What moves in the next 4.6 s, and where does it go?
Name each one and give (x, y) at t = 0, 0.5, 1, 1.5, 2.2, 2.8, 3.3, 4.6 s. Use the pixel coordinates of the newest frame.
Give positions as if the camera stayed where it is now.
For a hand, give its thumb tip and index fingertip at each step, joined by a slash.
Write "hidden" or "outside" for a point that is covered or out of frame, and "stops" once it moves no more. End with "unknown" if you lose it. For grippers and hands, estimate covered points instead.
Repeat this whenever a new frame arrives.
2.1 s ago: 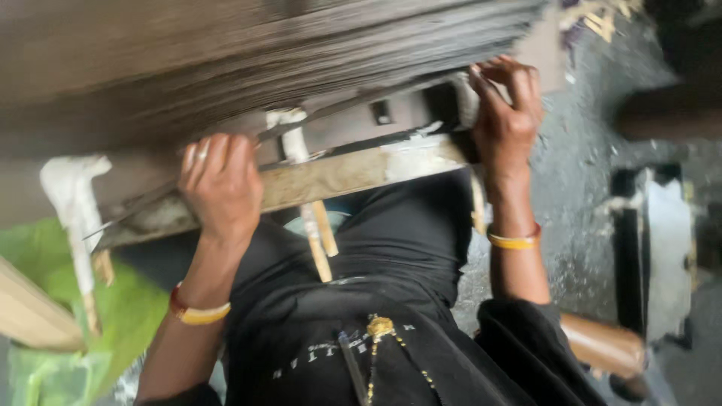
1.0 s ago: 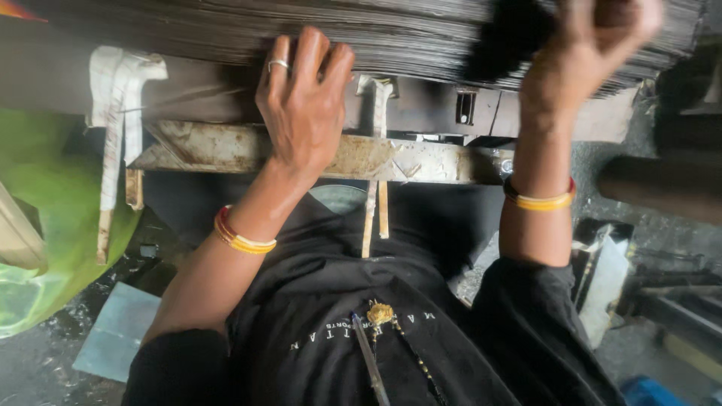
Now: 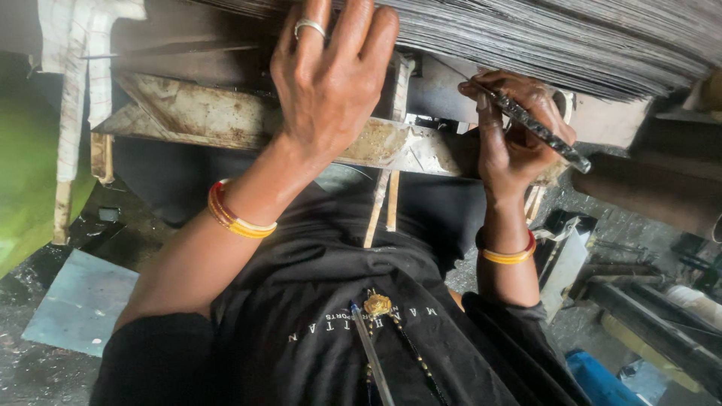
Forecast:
knife with dark patterned handle: (508, 107) (484, 118) outside outside outside hidden hidden hidden
thin notched metal strip: (393, 144) (393, 144) (393, 144) (393, 144) (393, 144) (395, 142) (392, 137) (409, 71)
left hand: (366, 19)/(373, 15) (361, 23)/(363, 30) (380, 23)/(380, 12) (260, 43)/(278, 41) (230, 32)/(239, 47) (365, 165)/(370, 96) (368, 159)/(370, 101) (27, 18)/outside
right hand: (487, 94)/(494, 84) (491, 99)/(486, 101) outside (526, 108)/(531, 79) (529, 94)/(519, 86) (419, 153)/(440, 113) (404, 154)/(436, 118) (427, 83)/(429, 69)

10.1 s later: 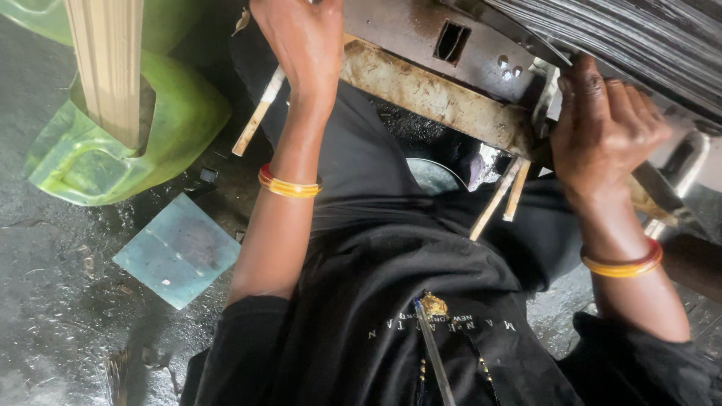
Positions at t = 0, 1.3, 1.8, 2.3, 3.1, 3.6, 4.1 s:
thin notched metal strip: (570, 70) (561, 66) (551, 58) (558, 58) hidden hidden hidden
left hand: outside outside outside outside (519, 37)/(538, 35) (523, 48)/(545, 37) (533, 30)/(541, 35)
right hand: (582, 74)/(584, 50) (597, 91)/(609, 94) (594, 92)/(613, 98) (593, 87)/(606, 93) (593, 87)/(600, 93) unknown

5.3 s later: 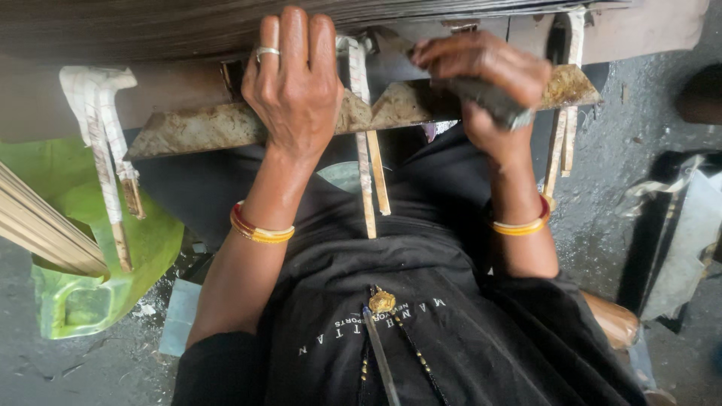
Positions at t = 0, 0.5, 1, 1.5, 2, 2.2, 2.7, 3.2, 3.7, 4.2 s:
knife with dark patterned handle: (457, 81) hidden hidden hidden hidden outside outside hidden hidden hidden
thin notched metal strip: (367, 114) (367, 114) (367, 114) (367, 114) (363, 113) (360, 109) (392, 65) (394, 72) (345, 93) hidden
left hand: (296, 27)/(309, 29) (310, 26)/(316, 30) (229, 75)/(231, 56) (198, 71)/(201, 84) (289, 109)/(265, 87) (331, 132)/(311, 71) (162, 82)/(122, 58) (105, 68)/(74, 53) (103, 66)/(80, 67) (103, 73)/(56, 65)
right hand: (452, 62)/(438, 67) (659, 18)/(645, 27) unknown

